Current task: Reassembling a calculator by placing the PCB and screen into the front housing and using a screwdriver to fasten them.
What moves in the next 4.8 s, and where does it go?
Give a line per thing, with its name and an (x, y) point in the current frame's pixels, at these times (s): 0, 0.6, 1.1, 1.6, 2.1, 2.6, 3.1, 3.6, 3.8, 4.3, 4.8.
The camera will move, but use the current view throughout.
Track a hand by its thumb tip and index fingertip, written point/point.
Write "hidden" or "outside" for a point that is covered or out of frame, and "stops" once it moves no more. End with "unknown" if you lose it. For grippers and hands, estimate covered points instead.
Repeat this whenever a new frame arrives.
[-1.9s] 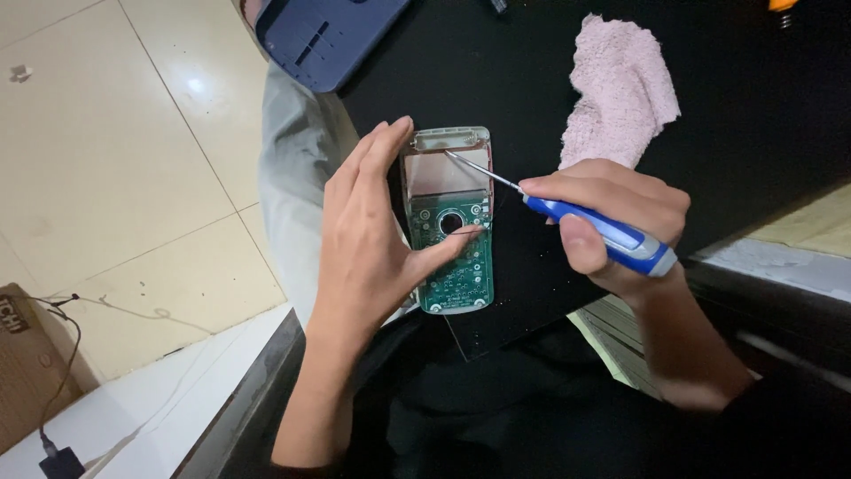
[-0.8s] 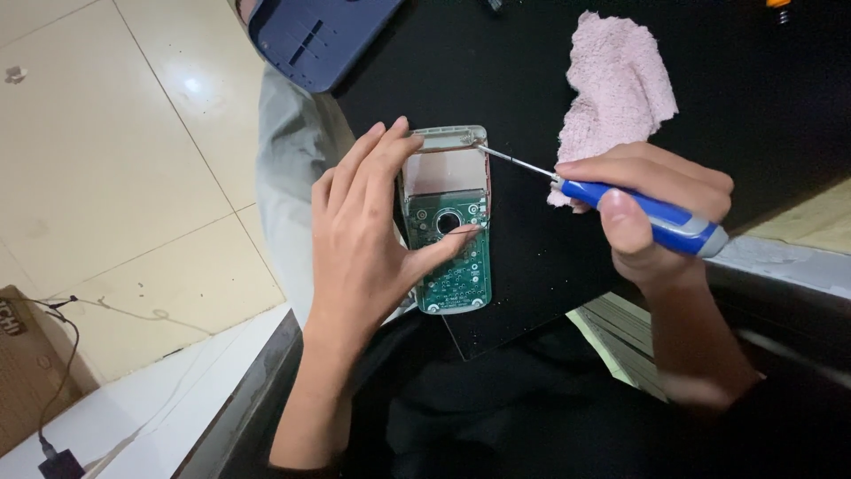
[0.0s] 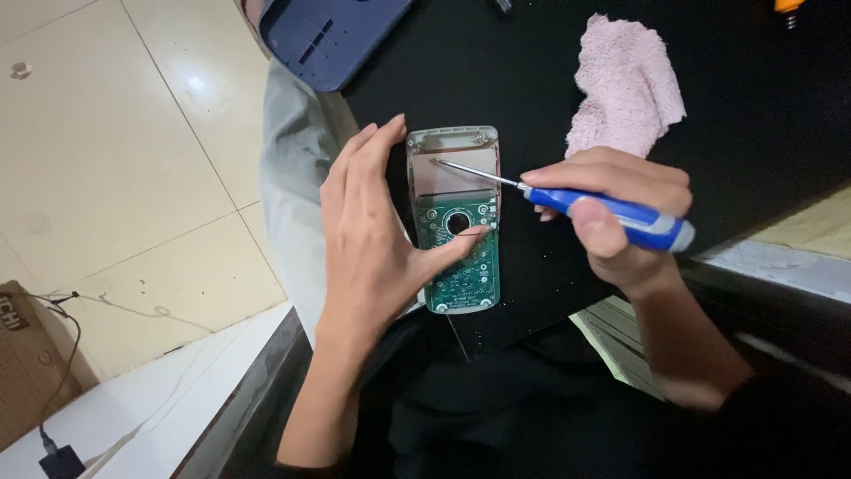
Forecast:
blue and grey screwdriver: (569, 202) (589, 207) (615, 188) (625, 186) (619, 161) (617, 169) (601, 181) (615, 173) (613, 174) (620, 169) (570, 156)
left hand: (482, 223)/(395, 124) (488, 225)/(425, 133) (493, 227)/(455, 140) (478, 224)/(463, 135) (495, 205)/(456, 140) (490, 205)/(457, 136) (490, 206)/(456, 133) (481, 214)/(455, 142) (478, 219)/(458, 147) (485, 154)/(471, 146) (501, 165)/(483, 156)
right hand: (572, 203)/(532, 182) (602, 200)/(553, 183) (628, 177)/(579, 158) (644, 166)/(600, 151) (639, 149)/(586, 139) (642, 155)/(587, 149) (610, 168)/(568, 160) (633, 160)/(585, 151) (632, 157)/(581, 155) (639, 155)/(588, 148) (536, 186)/(548, 137)

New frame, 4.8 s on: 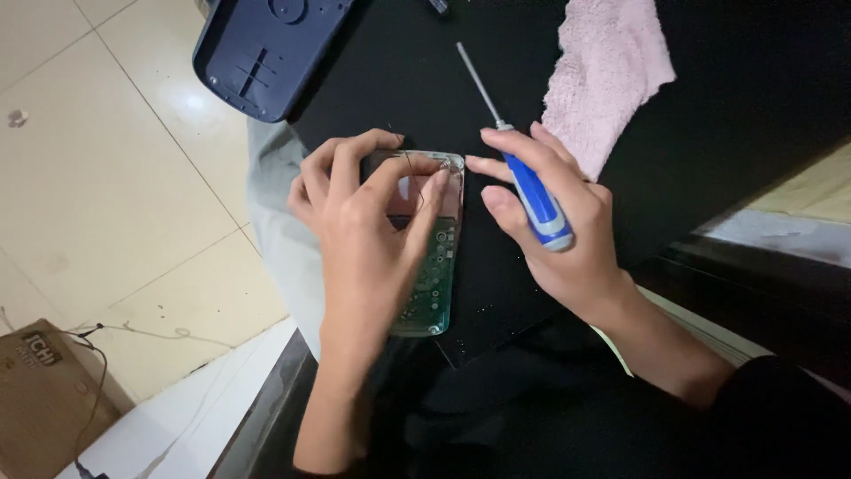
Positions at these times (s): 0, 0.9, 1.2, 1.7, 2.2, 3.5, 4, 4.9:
grey front housing with green PCB: (415, 242) (411, 244) (408, 250) (407, 246) (405, 243) (394, 120) (398, 119) (403, 130)
blue and grey screwdriver: (517, 160) (507, 140) (490, 145) (484, 141) (479, 147) outside outside outside
left hand: (447, 178)/(431, 170) (435, 171)/(418, 170) (433, 176)/(422, 172) (427, 170)/(410, 169) (416, 166)/(406, 166) (379, 45)/(373, 24) (382, 55)/(367, 19) (391, 77)/(359, 22)
right hand: (487, 194)/(492, 143) (471, 186)/(474, 147) (467, 193)/(458, 159) (462, 190)/(460, 155) (459, 189)/(453, 153) (448, 8)/outside (420, 32)/(400, 0) (496, 3)/outside

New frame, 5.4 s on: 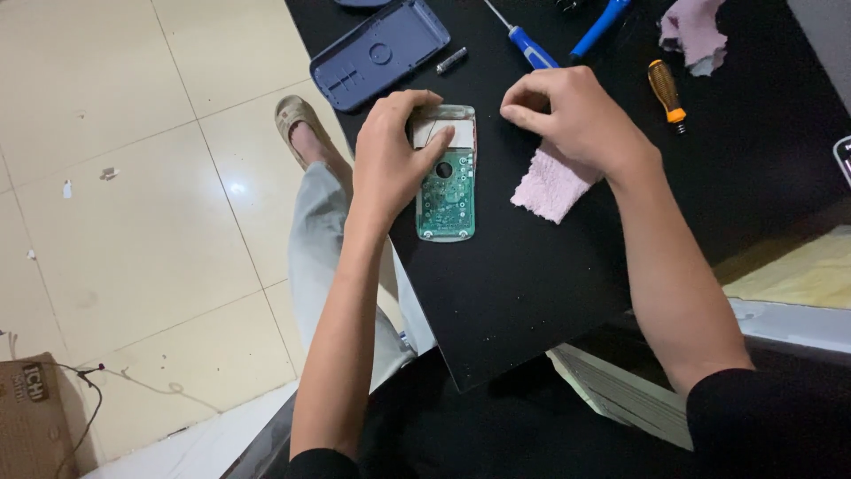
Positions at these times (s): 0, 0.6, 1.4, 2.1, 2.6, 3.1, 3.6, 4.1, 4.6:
small metal spring contact: (489, 120) (470, 114) (465, 108) (466, 119) (468, 119) (471, 118) (475, 118) (478, 118) (484, 111)
left hand: (445, 135)/(435, 101) (448, 128)/(447, 101) (460, 121)/(460, 108) (467, 130)/(463, 118) (462, 127)/(459, 119) (466, 125)/(452, 121) (468, 117)/(458, 119) (473, 122)/(463, 118) (476, 116)/(467, 110)
right hand: (508, 113)/(510, 108) (479, 111)/(471, 77) (480, 112)/(472, 61) (489, 112)/(480, 98) (485, 113)/(478, 101) (486, 115)/(478, 104) (486, 132)/(477, 111) (489, 132)/(475, 113) (487, 123)/(478, 110)

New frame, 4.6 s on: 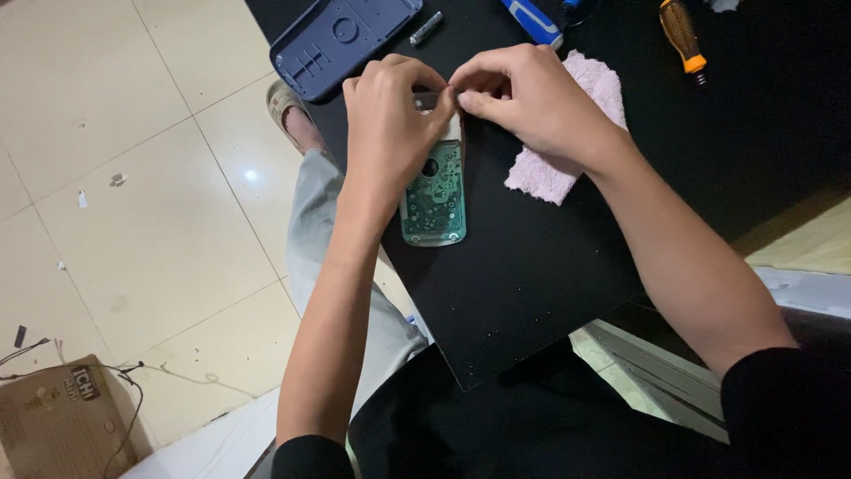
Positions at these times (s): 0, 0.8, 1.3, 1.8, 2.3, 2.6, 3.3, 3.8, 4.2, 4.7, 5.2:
small metal spring contact: (456, 91) (465, 77) (461, 72) (455, 70) (444, 88) (451, 97) (448, 100) (444, 100) (444, 103) (441, 102) hidden
left hand: (451, 97)/(441, 91) (413, 79)/(420, 64) (428, 92)/(433, 72) (453, 79)/(452, 67) (446, 90)/(436, 83) (455, 97)/(441, 88) (452, 102)/(436, 92) (441, 105)/(433, 101) (436, 114)/(433, 101) (437, 109)/(430, 101) (439, 95)/(428, 95)
right hand: (462, 103)/(451, 90) (500, 38)/(488, 24) (463, 68)/(457, 65) (462, 64)/(444, 54) (481, 49)/(467, 36) (475, 64)/(466, 59) (457, 92)/(451, 88) (454, 92)/(453, 91) (460, 108)/(452, 102) (455, 106)/(452, 102) (451, 99)/(449, 101)

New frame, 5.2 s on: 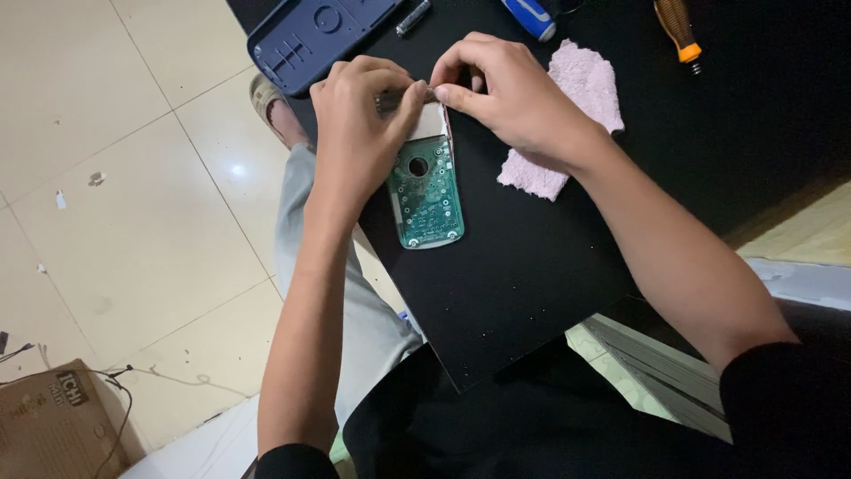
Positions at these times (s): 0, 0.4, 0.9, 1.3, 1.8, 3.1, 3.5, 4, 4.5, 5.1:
right hand: (438, 93)/(436, 95) (437, 87)/(442, 85) (435, 80)/(439, 78) (434, 81)/(443, 83) (435, 87)/(434, 85) (439, 84)/(444, 84) (442, 78)/(443, 82) (439, 85)/(446, 87) (443, 89)/(448, 91) (442, 92)/(447, 97)

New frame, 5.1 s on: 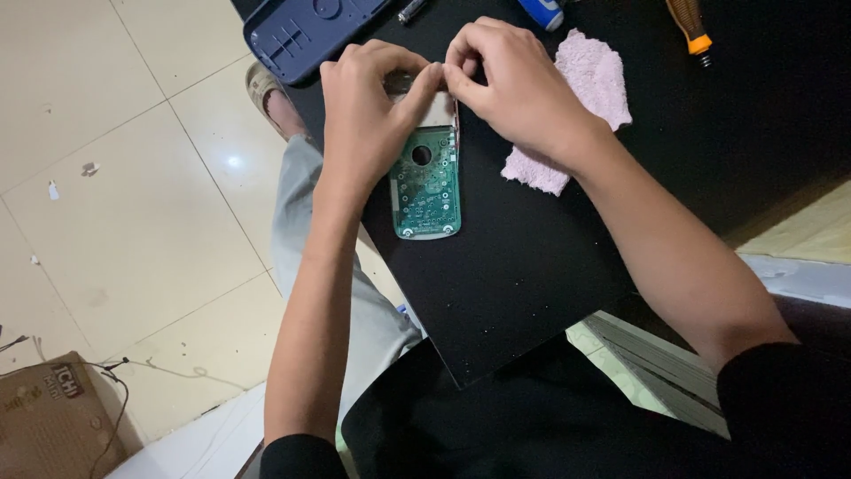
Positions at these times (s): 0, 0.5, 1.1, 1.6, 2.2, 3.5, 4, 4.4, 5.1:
grey front housing with green PCB: (423, 156) (421, 155) (422, 157) (422, 157) (424, 159) (420, 161) (420, 160) (421, 165) (437, 194)
left hand: (441, 75)/(428, 77) (431, 68)/(422, 67) (440, 76)/(429, 68) (441, 116)/(413, 69) (446, 128)/(401, 75) (430, 157)/(375, 92) (430, 158)/(377, 94) (433, 163)/(373, 94) (448, 197)/(385, 132)
right hand: (451, 75)/(455, 81) (447, 74)/(445, 75) (450, 60)/(446, 67) (453, 86)/(441, 73) (462, 97)/(449, 81) (468, 92)/(450, 74) (466, 95)/(447, 73) (468, 90)/(453, 68) (409, 133)/(424, 112)

